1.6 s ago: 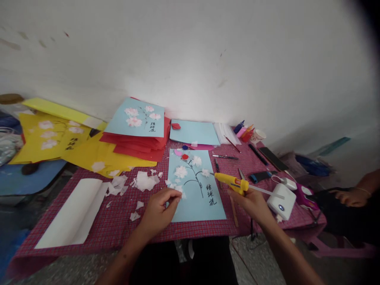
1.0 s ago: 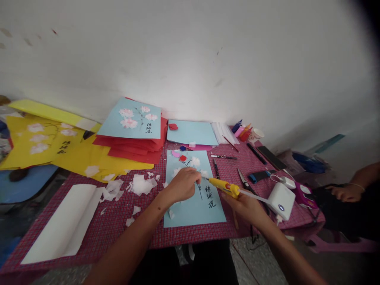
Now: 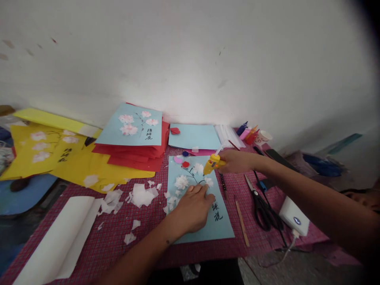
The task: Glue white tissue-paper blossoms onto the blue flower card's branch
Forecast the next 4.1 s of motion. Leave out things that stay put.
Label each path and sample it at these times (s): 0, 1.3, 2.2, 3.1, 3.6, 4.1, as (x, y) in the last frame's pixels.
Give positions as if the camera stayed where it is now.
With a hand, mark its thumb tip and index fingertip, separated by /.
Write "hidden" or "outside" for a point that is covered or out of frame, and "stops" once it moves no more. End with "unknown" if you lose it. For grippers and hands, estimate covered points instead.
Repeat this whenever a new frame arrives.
yellow hot glue gun: (213, 163) (211, 172) (212, 171) (212, 170) (212, 170) hidden

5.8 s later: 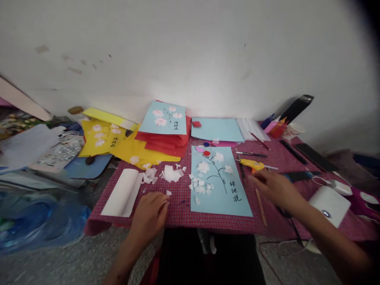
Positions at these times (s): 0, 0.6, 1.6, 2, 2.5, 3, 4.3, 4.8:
left hand: (166, 204)/(171, 201) (198, 205)/(200, 197) (220, 164)/(223, 166) (213, 165)/(221, 163) (217, 166)/(218, 168) (222, 166)/(220, 169) (211, 163)/(212, 164) (211, 184)/(209, 186)
right hand: (249, 178)/(251, 183) (227, 206)/(227, 210) stops

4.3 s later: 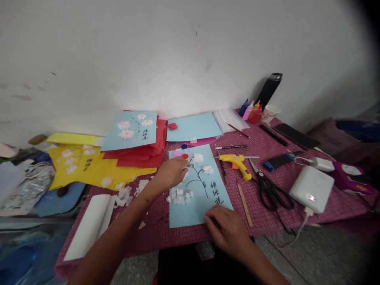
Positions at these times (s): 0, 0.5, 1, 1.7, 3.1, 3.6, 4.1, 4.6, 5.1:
small white tissue petal: hidden (191, 192) (194, 191) (197, 196) (201, 193) (200, 198) (205, 196) (203, 197) (199, 173)
left hand: (186, 170)/(189, 169) (189, 193)/(188, 195) (193, 191)/(191, 196) (195, 199)/(193, 202) (199, 193)/(202, 195) (198, 199)/(198, 208) (201, 202)/(207, 197) (198, 200)/(204, 198) (197, 175)/(198, 177)
right hand: (208, 218)/(207, 222) (207, 217)/(207, 222) (209, 207)/(205, 196) (200, 201)/(198, 194) (201, 194)/(203, 201) (203, 199)/(201, 200) (206, 195)/(208, 195) (206, 197)/(207, 199) (216, 195)/(216, 196)

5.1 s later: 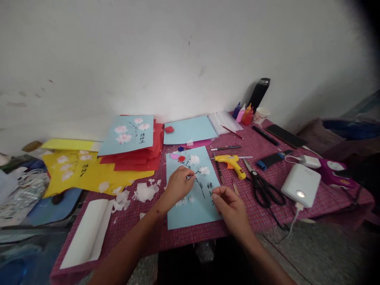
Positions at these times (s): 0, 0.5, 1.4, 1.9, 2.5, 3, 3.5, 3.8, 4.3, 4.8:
small white tissue petal: hidden hidden hidden hidden (193, 198) (203, 204) (204, 209) (203, 200) (199, 191) (198, 174)
left hand: (194, 177)/(195, 178) (197, 171)/(197, 173) (198, 172)/(199, 171) (189, 203)/(193, 199) (189, 199)/(193, 200) (203, 204)/(203, 206) (203, 207)/(206, 207) (201, 207)/(201, 198) (196, 193)/(198, 194) (195, 177)/(198, 179)
right hand: (212, 195)/(213, 195) (212, 199)/(211, 200) (210, 199)/(210, 201) (210, 200)/(209, 202) (209, 200)/(208, 202) (207, 201)/(203, 198) (206, 204)/(206, 207) (205, 198)/(206, 202) (210, 198)/(209, 196) (212, 202)/(210, 203)

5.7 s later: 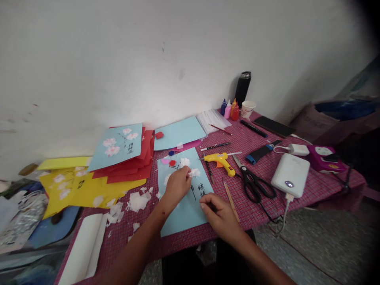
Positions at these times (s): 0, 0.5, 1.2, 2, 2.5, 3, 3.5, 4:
left hand: (188, 177)/(191, 173) (189, 179)/(188, 180) (188, 178)/(188, 182) (188, 179)/(188, 179) (188, 176)/(188, 180) (189, 176)/(189, 179) stops

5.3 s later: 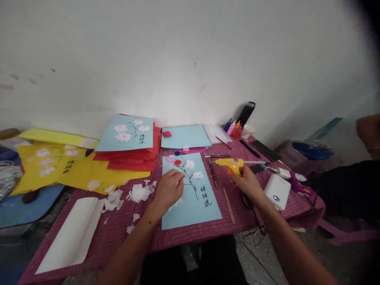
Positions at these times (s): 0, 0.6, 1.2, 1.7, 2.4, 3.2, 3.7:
yellow hot glue gun: (233, 165) (241, 176) (217, 184) (213, 181) (213, 179) stops
left hand: (181, 179)/(186, 178) (191, 186)/(196, 183) (189, 185)/(197, 176) stops
right hand: (230, 175)/(232, 172) (232, 184)/(232, 185) (215, 191)/(210, 188) (214, 189)/(213, 192) (214, 187)/(214, 192) (214, 185)/(218, 190) (214, 184)/(215, 189)

